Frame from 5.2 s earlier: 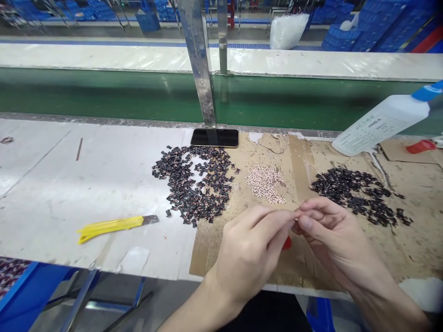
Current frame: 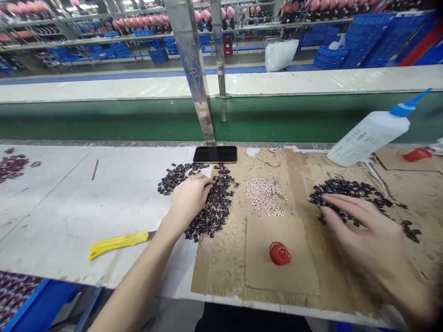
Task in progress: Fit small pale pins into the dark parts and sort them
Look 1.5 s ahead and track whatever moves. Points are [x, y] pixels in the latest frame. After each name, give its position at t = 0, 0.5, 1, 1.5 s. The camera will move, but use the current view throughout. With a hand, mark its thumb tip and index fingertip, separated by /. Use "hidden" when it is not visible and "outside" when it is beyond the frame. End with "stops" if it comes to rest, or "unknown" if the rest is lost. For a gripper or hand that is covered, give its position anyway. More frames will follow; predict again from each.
small dark plastic part: hidden hidden [229, 209] [291, 243]
small pale pin: hidden hidden [266, 193] [295, 241]
left hand: [210, 185]/[215, 188] [217, 198]/[215, 203] [228, 211]/[236, 209] [284, 242]/[298, 240]
right hand: [326, 209]/[319, 198] [263, 199]/[256, 205] [273, 195]/[266, 196] [291, 242]/[300, 238]

